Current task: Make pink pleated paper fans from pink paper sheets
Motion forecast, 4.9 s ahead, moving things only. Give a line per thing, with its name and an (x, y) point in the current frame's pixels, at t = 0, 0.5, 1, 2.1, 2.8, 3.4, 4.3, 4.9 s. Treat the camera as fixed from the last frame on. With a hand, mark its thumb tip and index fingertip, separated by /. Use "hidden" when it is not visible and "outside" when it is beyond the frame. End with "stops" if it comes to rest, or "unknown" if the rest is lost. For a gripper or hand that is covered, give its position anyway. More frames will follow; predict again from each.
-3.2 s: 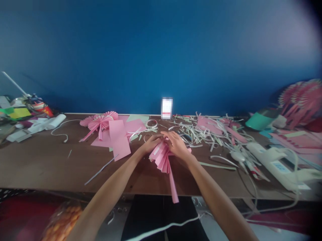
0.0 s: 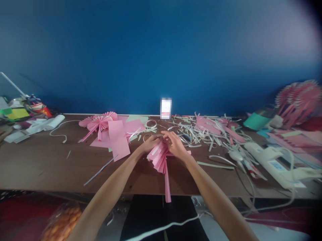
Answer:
pink pleated paper fan with handles: (159, 156) (160, 156) (161, 154) (161, 155) (160, 152) (152, 133) (156, 138) (163, 136)
right hand: (168, 141)/(161, 133) (168, 141)/(161, 133) (167, 139)/(163, 131) (167, 139)/(164, 128) (168, 140)/(162, 132) (191, 132)/(190, 125) (169, 138)/(167, 127) (176, 131)/(173, 129)

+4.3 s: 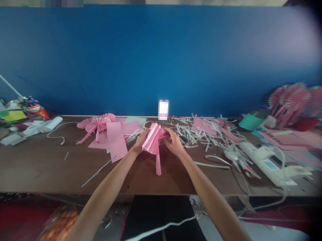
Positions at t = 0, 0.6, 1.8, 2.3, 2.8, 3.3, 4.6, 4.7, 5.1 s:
pink pleated paper fan with handles: (154, 139) (160, 137) stops
left hand: (150, 129)/(155, 131) (152, 134)/(158, 139) (154, 137)/(155, 132) (152, 137)/(153, 133) (153, 137)/(150, 130) (158, 140)/(158, 138) (154, 138)/(151, 126) (155, 137)/(151, 125) (153, 134)/(150, 126)
right hand: (166, 139)/(164, 128) (173, 132)/(170, 129) (171, 133)/(171, 130) (167, 139)/(165, 135) (167, 139)/(165, 135) (168, 140)/(165, 136) (169, 136)/(169, 131) (169, 135)/(169, 130) (168, 137)/(166, 133)

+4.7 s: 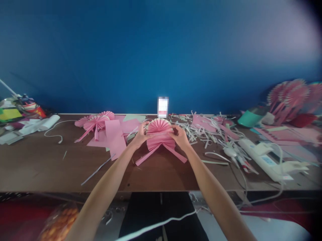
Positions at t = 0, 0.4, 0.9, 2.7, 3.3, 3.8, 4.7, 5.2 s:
pink pleated paper fan with handles: (159, 135) (157, 135) (158, 136) (160, 141) (159, 140) (159, 142) (156, 140) (157, 153)
right hand: (169, 133)/(169, 128) (168, 135)/(166, 131) (166, 136)/(165, 135) (171, 138)/(166, 140) (172, 137)/(167, 137) (166, 139)/(164, 140) (163, 135)/(157, 134) (158, 141)/(152, 139)

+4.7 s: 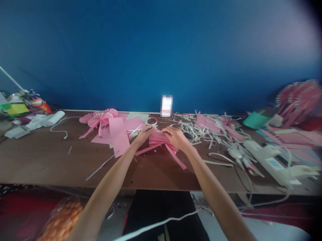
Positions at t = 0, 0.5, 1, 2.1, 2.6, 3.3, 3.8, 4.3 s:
pink pleated paper fan with handles: (159, 139) (161, 151) (158, 154) (157, 156) (157, 143) (158, 134) (161, 133) (162, 135)
left hand: (155, 129)/(155, 132) (157, 137)/(159, 138) (156, 139)/(158, 139) (156, 140)/(158, 143) (152, 131)/(151, 133) (151, 128)/(152, 127) (154, 135)/(154, 135) (159, 138)/(158, 138)
right hand: (167, 133)/(161, 133) (162, 139)/(156, 137) (162, 145)/(154, 141) (161, 145)/(154, 142) (171, 132)/(166, 129) (176, 130)/(173, 126) (169, 135)/(168, 134) (169, 138)/(166, 137)

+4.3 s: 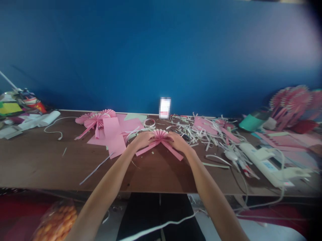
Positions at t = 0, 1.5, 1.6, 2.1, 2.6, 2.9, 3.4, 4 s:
pink pleated paper fan with handles: (160, 137) (161, 132) (161, 131) (160, 129) (160, 135) (161, 136) (163, 126) (161, 123)
left hand: (157, 139)/(156, 139) (156, 139)/(157, 139) (155, 138)/(158, 138) (150, 137)/(156, 137) (154, 138)/(158, 138) (151, 139)/(157, 139) (157, 133)/(151, 120) (156, 129)/(154, 130)
right hand: (167, 140)/(164, 139) (165, 140)/(165, 140) (166, 139)/(164, 138) (166, 139)/(162, 136) (166, 140)/(163, 139) (172, 141)/(166, 141) (173, 134)/(168, 132) (172, 130)/(178, 121)

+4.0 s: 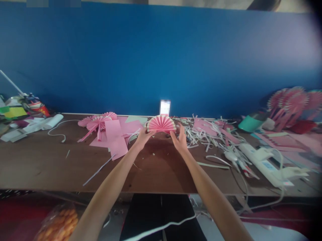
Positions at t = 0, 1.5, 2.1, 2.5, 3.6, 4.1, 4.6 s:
pink pleated paper fan with handles: (162, 125) (167, 126) (168, 126) (168, 127) (171, 126) (166, 127) (159, 127)
left hand: (157, 131)/(155, 132) (163, 134)/(167, 136) (164, 134)/(166, 135) (165, 134)/(162, 137) (165, 137)/(164, 136) (164, 135)/(163, 132) (159, 131)/(159, 131)
right hand: (172, 132)/(178, 123) (167, 136)/(168, 132) (168, 135)/(169, 131) (167, 135)/(169, 131) (168, 134)/(171, 130) (165, 137)/(168, 131) (161, 140)/(164, 133)

